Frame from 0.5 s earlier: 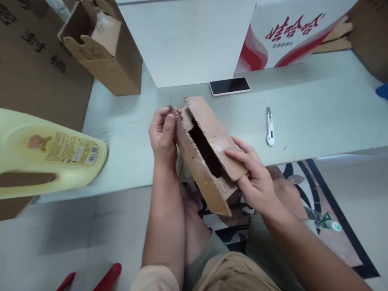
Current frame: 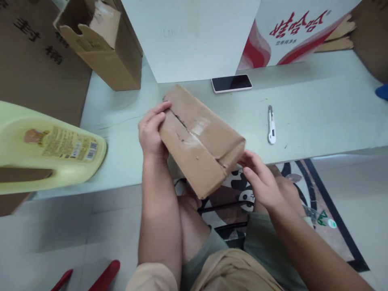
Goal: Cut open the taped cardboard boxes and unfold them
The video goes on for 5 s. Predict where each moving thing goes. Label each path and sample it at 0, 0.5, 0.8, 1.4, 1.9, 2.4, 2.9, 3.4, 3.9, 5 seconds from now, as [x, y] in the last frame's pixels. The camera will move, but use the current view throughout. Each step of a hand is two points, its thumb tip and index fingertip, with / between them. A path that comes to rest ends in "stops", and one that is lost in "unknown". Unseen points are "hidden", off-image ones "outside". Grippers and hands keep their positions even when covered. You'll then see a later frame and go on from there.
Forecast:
small brown cardboard box: [200, 139] [209, 79] [211, 118] [201, 122] [205, 117] [199, 120] [200, 122] [207, 120] [213, 115] [215, 114]
white utility knife: [272, 125] [272, 125] [272, 125] [272, 125] [272, 125] [272, 125] [272, 125] [271, 142] hidden hidden
right hand: [243, 170]/[236, 149] [237, 163]/[249, 126] [226, 159]/[227, 134] [226, 157]/[222, 137] [221, 151]/[230, 129] [218, 157]/[220, 133] [231, 150]/[233, 129] [272, 153]/[275, 151] unknown

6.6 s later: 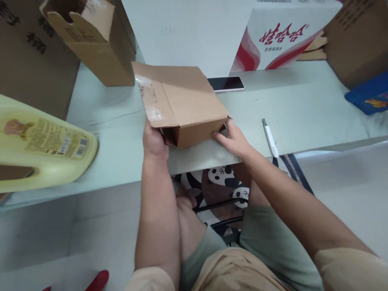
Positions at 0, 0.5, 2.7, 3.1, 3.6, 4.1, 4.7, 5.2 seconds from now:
small brown cardboard box: [184, 103] [199, 112] [229, 147] [255, 146] [360, 108] outside [317, 48] [317, 48]
left hand: [154, 111]/[161, 115] [153, 112]/[161, 117] [194, 123]/[197, 123] [230, 120]/[225, 120] [252, 112]/[244, 114] [252, 105]/[249, 112] [235, 100]/[238, 106] [167, 108]/[172, 115]
right hand: [214, 134]/[214, 117] [229, 135]/[241, 115] [301, 169]/[281, 171] [304, 163]/[298, 167] [369, 151]/[367, 160] [328, 57]/[324, 59] [284, 104]/[287, 99] [177, 85]/[171, 79]

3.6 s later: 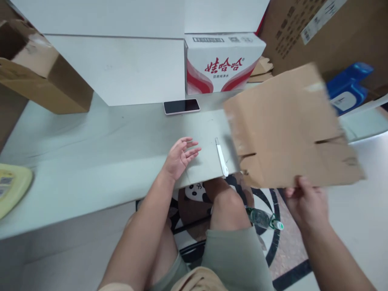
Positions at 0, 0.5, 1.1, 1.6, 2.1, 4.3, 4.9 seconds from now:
small brown cardboard box: [290, 131] [304, 42] [263, 77] stops
small brown cardboard box: [45, 74] [45, 74] [45, 74] [45, 74] [47, 80] [64, 118] [139, 136]
left hand: [188, 142]/[190, 141] [190, 134]/[194, 139] [165, 134]/[174, 137] [103, 143]/[104, 151] [71, 153]/[78, 159] [43, 147]/[32, 150] [119, 186]/[86, 194]
right hand: [293, 174]/[299, 181] [260, 87]/[263, 87] [237, 125]/[242, 119] [120, 118]/[117, 112] [48, 108]/[35, 100] unknown

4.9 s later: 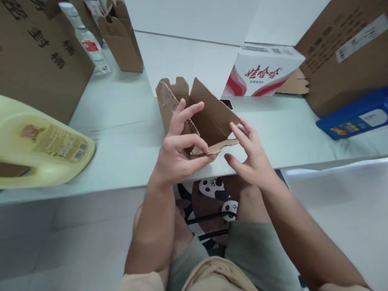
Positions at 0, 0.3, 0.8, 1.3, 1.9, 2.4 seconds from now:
small brown cardboard box: [197, 121] [214, 133] [241, 142] [257, 157] [246, 157] [241, 147]
left hand: [220, 149]/[193, 152] [200, 151]/[183, 117] [219, 124]/[214, 120] unknown
right hand: [225, 155]/[224, 126] [251, 159]/[243, 152] [284, 164]/[277, 147] [294, 168]/[276, 160] [286, 165]/[279, 152] [277, 171]/[251, 156]

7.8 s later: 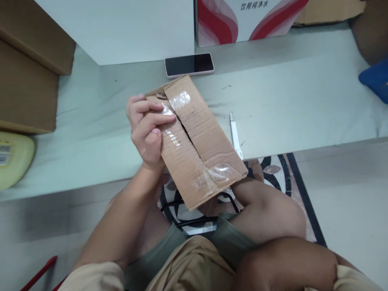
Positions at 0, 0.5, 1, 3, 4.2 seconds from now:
small brown cardboard box: [195, 141] [196, 140] [195, 141] [193, 140] [201, 127]
white utility knife: [236, 136] [236, 136] [236, 136] hidden [329, 172]
left hand: [156, 129]/[175, 121] [154, 129]/[175, 121] [155, 129]/[175, 120] [157, 121]/[178, 117] [159, 122]/[176, 112]

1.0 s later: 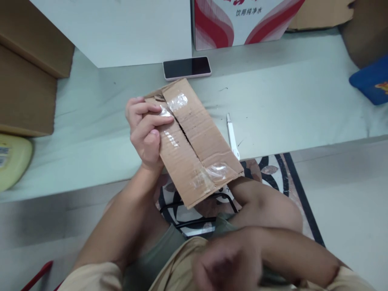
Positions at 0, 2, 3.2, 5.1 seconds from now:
small brown cardboard box: [193, 141] [191, 141] [198, 129] [201, 135]
white utility knife: [233, 136] hidden [316, 169] hidden
left hand: [154, 131]/[173, 122] [156, 122]/[176, 119] [158, 123]/[175, 114] [160, 126]/[178, 117]
right hand: [177, 275]/[182, 255] [222, 230]/[235, 242] [341, 148]/[311, 169] unknown

